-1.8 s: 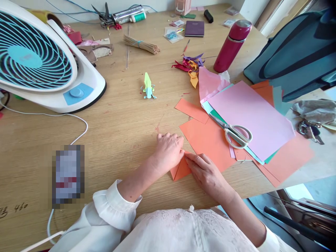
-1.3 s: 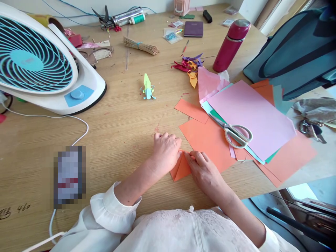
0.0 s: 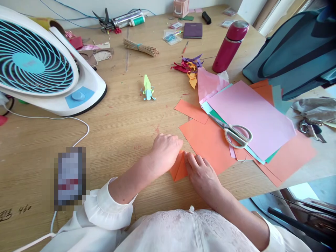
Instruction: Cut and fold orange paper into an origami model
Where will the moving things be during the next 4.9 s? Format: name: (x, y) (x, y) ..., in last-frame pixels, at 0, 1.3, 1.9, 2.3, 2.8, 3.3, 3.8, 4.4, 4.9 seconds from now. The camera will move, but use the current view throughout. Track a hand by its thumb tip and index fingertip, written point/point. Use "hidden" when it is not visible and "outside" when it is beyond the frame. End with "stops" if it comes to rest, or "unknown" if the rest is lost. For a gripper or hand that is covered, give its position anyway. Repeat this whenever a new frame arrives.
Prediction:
left hand: (175, 149)/(175, 153) (175, 169)/(182, 168) (174, 172)/(181, 167) (174, 174)/(181, 167) (173, 174)/(182, 168) (173, 177)/(183, 170) (173, 178)/(183, 170) (172, 177)/(182, 171) (172, 174)/(178, 161)
right hand: (194, 166)/(184, 155) (195, 167)/(186, 155) (191, 169)/(184, 162) (190, 172)/(184, 162) (195, 176)/(184, 165) (198, 195)/(189, 179) (191, 200)/(181, 184) (189, 195)/(180, 182) (188, 194)/(179, 185)

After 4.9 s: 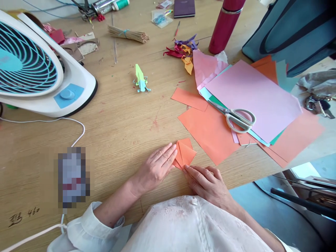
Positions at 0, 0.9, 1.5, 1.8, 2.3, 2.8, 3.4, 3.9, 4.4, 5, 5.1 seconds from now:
left hand: (174, 165)/(180, 152) (175, 164)/(182, 150) (179, 164)/(182, 149) (176, 155)/(180, 141) (182, 146)/(186, 150) (179, 147)/(180, 147) (170, 164)/(181, 155) (168, 164)/(184, 158) (170, 159)/(180, 150) (178, 151)/(179, 148) (178, 150)/(179, 150)

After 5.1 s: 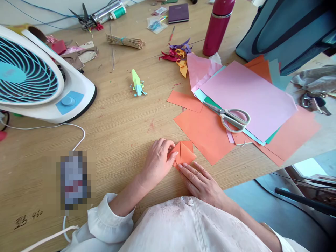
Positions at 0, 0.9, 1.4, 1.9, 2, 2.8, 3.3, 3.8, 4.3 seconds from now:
left hand: (174, 152)/(175, 151) (176, 161)/(175, 157) (182, 160)/(173, 161) (182, 163)/(178, 165) (182, 165)/(177, 166) (180, 160)/(172, 161) (184, 147)/(173, 159) (177, 144)/(180, 146) (172, 152)/(172, 137)
right hand: (188, 187)/(179, 174) (188, 186)/(179, 175) (189, 187)/(179, 177) (192, 161)/(191, 149) (186, 157)/(187, 153) (180, 147)/(184, 152) (184, 145)/(187, 150) (190, 137)/(188, 141) (189, 136)/(188, 134)

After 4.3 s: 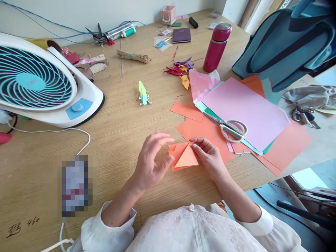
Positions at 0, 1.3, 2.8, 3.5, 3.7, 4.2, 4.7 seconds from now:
folded orange origami paper: (184, 156) (177, 152) (162, 179) (154, 169) (153, 162) (166, 169) (179, 177)
left hand: (178, 158)/(177, 144) (168, 153)/(166, 155) (156, 159)/(153, 169) (140, 157)/(139, 162) (142, 156)/(138, 161) (159, 168)/(154, 176) (180, 191)/(175, 197)
right hand: (192, 144)/(191, 142) (187, 153)/(187, 144) (182, 180)/(181, 187) (165, 166)/(161, 167) (166, 165)/(158, 165) (187, 177)/(176, 174) (193, 176)/(180, 168)

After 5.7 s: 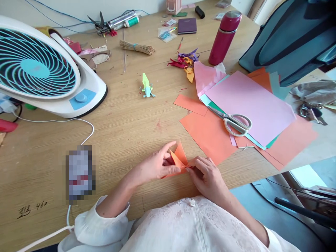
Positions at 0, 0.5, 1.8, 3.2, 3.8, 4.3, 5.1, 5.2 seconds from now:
folded orange origami paper: (178, 160) (178, 163) (171, 166) (175, 175) (181, 171) (181, 171) (184, 169) (185, 168)
left hand: (181, 165)/(178, 144) (173, 169)/(181, 159) (174, 176)/(177, 156) (172, 169)/(180, 168) (177, 174)/(181, 164) (169, 166)/(180, 167) (178, 163)/(178, 163) (179, 162)/(178, 162)
right hand: (189, 167)/(190, 171) (189, 168)/(185, 170) (184, 169)/(181, 170) (188, 175)/(184, 176) (187, 170)/(187, 171) (186, 170)/(186, 171) (193, 160)/(192, 163) (192, 160)/(189, 161)

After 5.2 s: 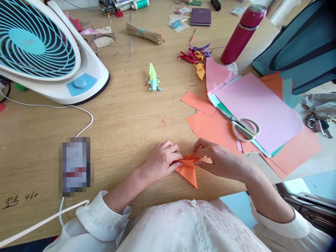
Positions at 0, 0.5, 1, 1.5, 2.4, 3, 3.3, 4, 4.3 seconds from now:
folded orange origami paper: (188, 169) (186, 169) (185, 168) (184, 169) (183, 167) stops
left hand: (182, 163)/(181, 163) (176, 160)/(174, 161) (167, 160)/(166, 161) (166, 159)/(165, 160) (163, 155)/(162, 159) (161, 154)/(162, 158) (162, 163)/(169, 158) (166, 175)/(176, 163) (168, 172)/(178, 162)
right hand: (196, 161)/(193, 162) (192, 161)/(194, 164) (192, 161)/(194, 165) (191, 162)/(194, 166) (194, 158)/(196, 164) stops

